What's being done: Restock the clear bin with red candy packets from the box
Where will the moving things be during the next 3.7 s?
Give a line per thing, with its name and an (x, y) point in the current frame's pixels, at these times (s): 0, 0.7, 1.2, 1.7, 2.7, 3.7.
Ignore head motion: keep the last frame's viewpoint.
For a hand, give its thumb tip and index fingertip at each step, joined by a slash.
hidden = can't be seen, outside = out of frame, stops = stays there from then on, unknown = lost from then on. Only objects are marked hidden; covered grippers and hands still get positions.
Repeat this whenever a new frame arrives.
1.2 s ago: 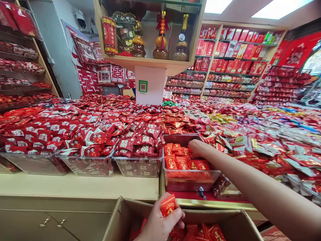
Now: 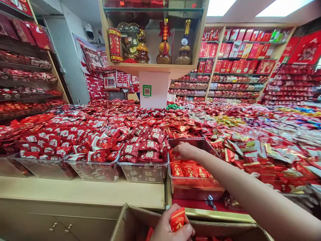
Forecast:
red candy packet with gold lettering: (178, 220) (179, 221) (183, 225) (183, 226) (174, 225) (187, 157)
left hand: (193, 223)/(187, 221) (195, 226)/(188, 223) (197, 232)/(191, 229) (197, 233)/(191, 230) (169, 197)/(186, 212) outside/(204, 236)
right hand: (176, 160)/(173, 156) (180, 159)/(174, 154) (179, 158)/(174, 151) (178, 157)/(174, 152) (178, 147)/(176, 147) (190, 153)/(192, 157)

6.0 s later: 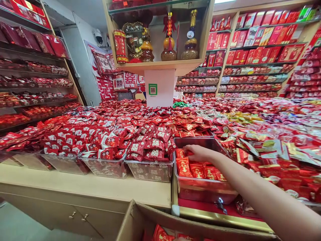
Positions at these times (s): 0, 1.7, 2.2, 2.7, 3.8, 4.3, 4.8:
red candy packet with gold lettering: hidden hidden hidden hidden outside (202, 230) (201, 235)
red candy packet with gold lettering: hidden hidden hidden hidden hidden outside (188, 238)
right hand: (188, 158)/(186, 156) (181, 154)/(180, 149) (184, 145)/(183, 146) (198, 152)/(195, 152) outside/(214, 228) (213, 231)/(219, 240) outside

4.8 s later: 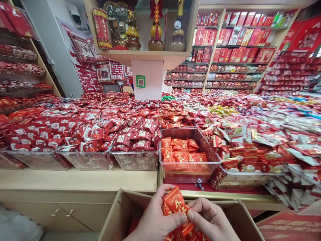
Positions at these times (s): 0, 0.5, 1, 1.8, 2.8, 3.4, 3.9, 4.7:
red candy packet with gold lettering: (178, 208) (191, 149) (179, 157) hidden hidden hidden hidden hidden
red candy packet with gold lettering: (167, 212) (167, 218) (163, 217) (163, 203) (172, 197) (174, 198) (161, 188) (165, 137)
red candy packet with gold lettering: hidden hidden hidden hidden (172, 223) hidden hidden (157, 191)
left hand: (187, 213)/(177, 191) (171, 193)/(173, 187) (172, 195)/(172, 191) (158, 187)/(158, 178) (176, 198)/(167, 173) (178, 207)/(171, 177) (161, 194)/(163, 176) (161, 184)/(166, 183)
right hand: (190, 210)/(193, 218) (198, 159)/(200, 163) (183, 158)/(189, 164) (167, 209)/(168, 214) (184, 199)/(179, 192) (181, 208)/(178, 214) (171, 181)/(171, 191) (167, 136)/(165, 137)

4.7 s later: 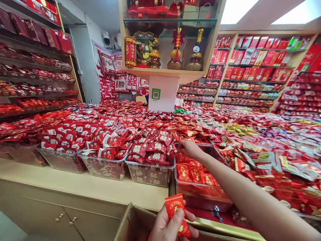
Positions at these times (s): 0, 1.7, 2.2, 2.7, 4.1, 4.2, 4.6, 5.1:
red candy packet with gold lettering: (177, 214) (203, 233) outside outside hidden hidden (185, 179) (172, 183)
left hand: (182, 207)/(185, 206) (202, 225)/(192, 199) (202, 163)/(203, 158) (199, 182)/(199, 185) unknown
right hand: (182, 151)/(180, 151) (207, 235)/(206, 239) outside outside (194, 180)/(184, 172) (196, 183)/(184, 173) (197, 181)/(189, 173) (201, 178)/(197, 179)

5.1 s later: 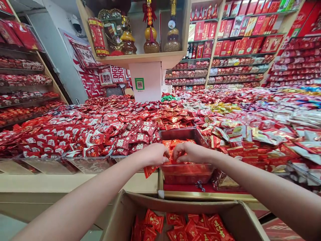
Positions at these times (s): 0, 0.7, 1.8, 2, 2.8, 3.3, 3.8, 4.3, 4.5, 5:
left hand: (166, 159)/(169, 161) (166, 164)/(171, 156) (168, 161)/(171, 155) (169, 162)/(171, 156) (176, 163)/(172, 156) (178, 168)/(173, 156) (180, 169)/(174, 155) (179, 165)/(173, 159) (178, 166)/(171, 158) (175, 166)/(176, 152)
right hand: (179, 161)/(175, 162) (189, 160)/(179, 154) (187, 165)/(177, 152) (186, 162)/(177, 153) (188, 165)/(179, 152) (190, 164)/(186, 159) (192, 168)/(184, 157) (194, 163)/(186, 156) (200, 166)/(196, 163) (198, 161)/(195, 159)

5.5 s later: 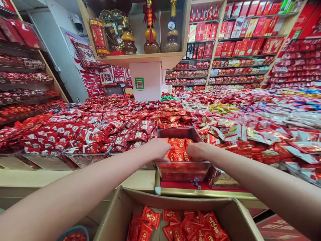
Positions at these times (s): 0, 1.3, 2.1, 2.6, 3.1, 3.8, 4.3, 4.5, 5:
red candy packet with gold lettering: hidden hidden (169, 172) (183, 189) (171, 155) (169, 153) (171, 154) stops
left hand: (169, 162)/(170, 151) (164, 160)/(164, 155) (164, 163)/(164, 154) (159, 186)/(164, 176) (163, 162)/(163, 156) (161, 151)/(169, 150) (162, 156)/(167, 153) (162, 154)/(168, 151) (163, 152)/(167, 151)

